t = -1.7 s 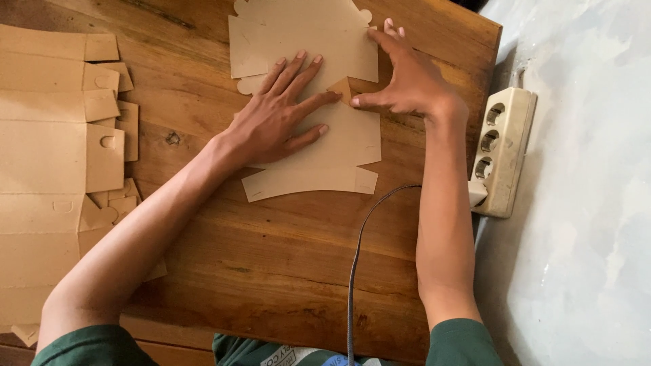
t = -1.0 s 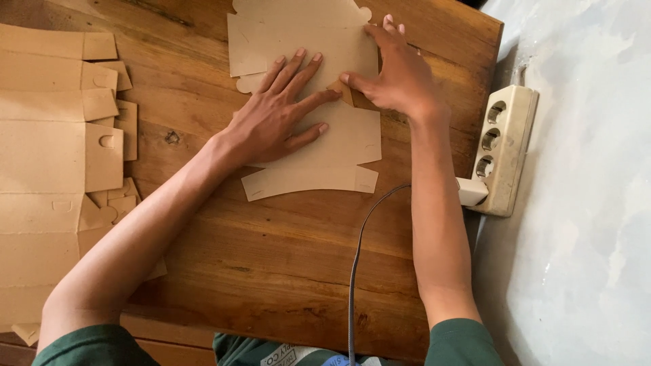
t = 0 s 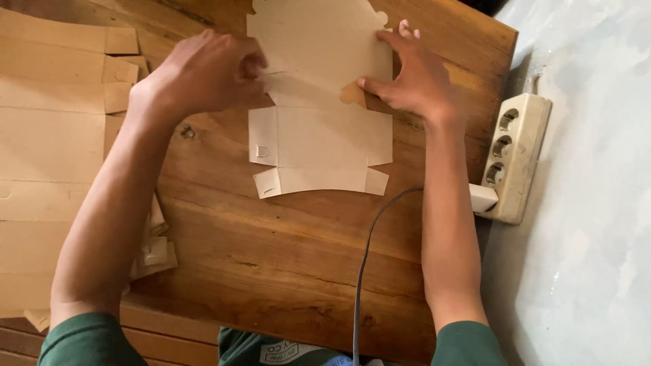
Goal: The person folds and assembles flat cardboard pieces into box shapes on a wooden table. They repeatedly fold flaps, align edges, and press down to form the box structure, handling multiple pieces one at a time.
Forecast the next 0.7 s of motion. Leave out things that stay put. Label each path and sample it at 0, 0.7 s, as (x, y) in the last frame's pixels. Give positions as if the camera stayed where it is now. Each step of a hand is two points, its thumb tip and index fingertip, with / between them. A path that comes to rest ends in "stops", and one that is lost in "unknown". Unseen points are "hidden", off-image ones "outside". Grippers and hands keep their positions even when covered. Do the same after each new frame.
left hand: (262, 88)/(260, 70) (257, 107)/(248, 91)
right hand: (361, 82)/(380, 32) (295, 87)/(322, 36)

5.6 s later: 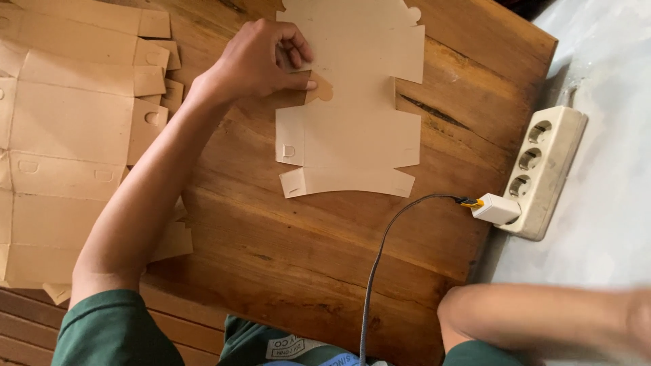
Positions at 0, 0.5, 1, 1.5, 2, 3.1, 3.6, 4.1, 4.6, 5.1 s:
left hand: (316, 89)/(306, 66) (308, 100)/(305, 67) (314, 80)/(304, 58) (306, 98)/(305, 57) (313, 91)/(303, 57) (303, 103)/(305, 55) (308, 78)/(303, 54) (310, 89)/(306, 57) (305, 105)/(308, 59) (311, 87)/(303, 44)

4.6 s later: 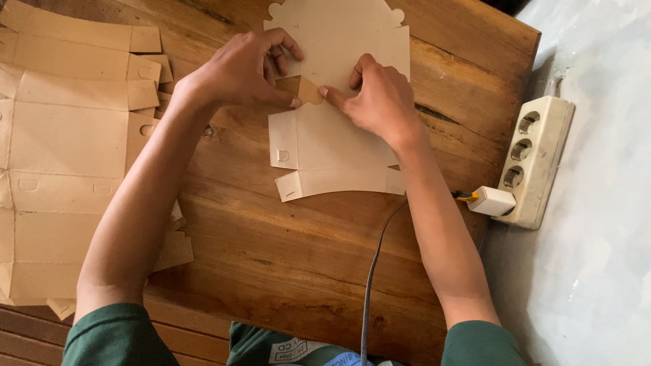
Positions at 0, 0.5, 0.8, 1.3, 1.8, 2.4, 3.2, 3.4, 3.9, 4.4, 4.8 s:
die-cut cardboard box blank: (339, 95) (339, 95) (339, 95) (338, 97) (345, 114) (344, 113) (338, 115) (334, 118) (317, 120) stops
left hand: (297, 110)/(298, 65) (302, 92)/(292, 51) (302, 79)/(294, 50) (288, 102)/(302, 89) (282, 102)/(271, 84) (254, 109)/(226, 121) (351, 145)/(367, 114) (351, 149)/(359, 121) (338, 139)/(333, 133) (339, 137)/(342, 128) (338, 136)/(340, 127)
right hand: (319, 90)/(356, 88) (321, 90)/(355, 88) (328, 87)/(355, 89) (402, 99)/(378, 94) (434, 99)/(423, 87) (398, 111)/(405, 123) (380, 109)/(374, 116) (378, 101)/(380, 99) (364, 127)/(376, 37) (351, 137)/(373, 36) (336, 154)/(354, 41)

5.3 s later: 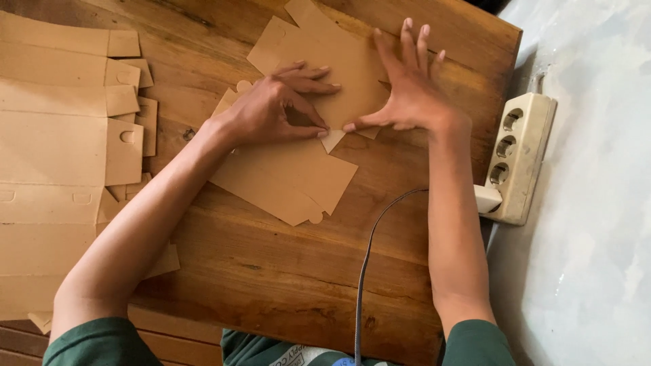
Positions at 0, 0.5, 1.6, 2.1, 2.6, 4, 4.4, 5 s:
left hand: (323, 137)/(326, 128) (323, 136)/(326, 127) (325, 135)/(325, 126) (325, 136)/(325, 125) (326, 135)/(325, 125) (325, 134)/(324, 124) (301, 94)/(318, 78) (239, 121)/(238, 92)
right hand: (345, 133)/(378, 28) (334, 145)/(361, 36) (348, 131)/(381, 33) (331, 144)/(361, 35) (340, 137)/(376, 28) (323, 153)/(343, 42) (339, 139)/(366, 37) (333, 131)/(299, 57)

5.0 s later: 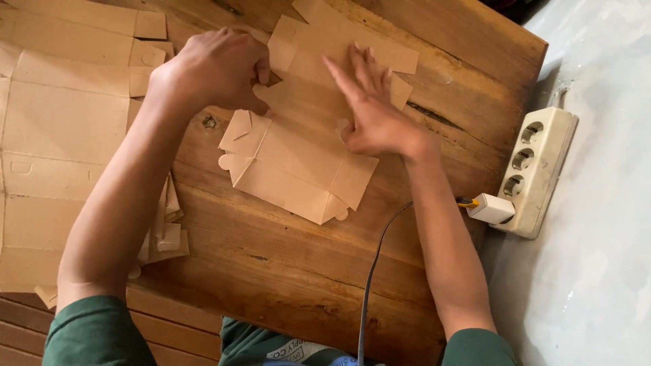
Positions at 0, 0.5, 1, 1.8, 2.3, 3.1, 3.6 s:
die-cut cardboard box blank: (317, 120) (340, 121) stops
left hand: (260, 112)/(261, 83) (299, 113)/(308, 102) (296, 109)/(299, 89) (295, 126)/(300, 83) (304, 96)/(301, 81) (297, 125)/(301, 81) (301, 87)/(301, 77)
right hand: (352, 130)/(327, 52) (326, 109)/(344, 73) (314, 118)/(344, 69) stops

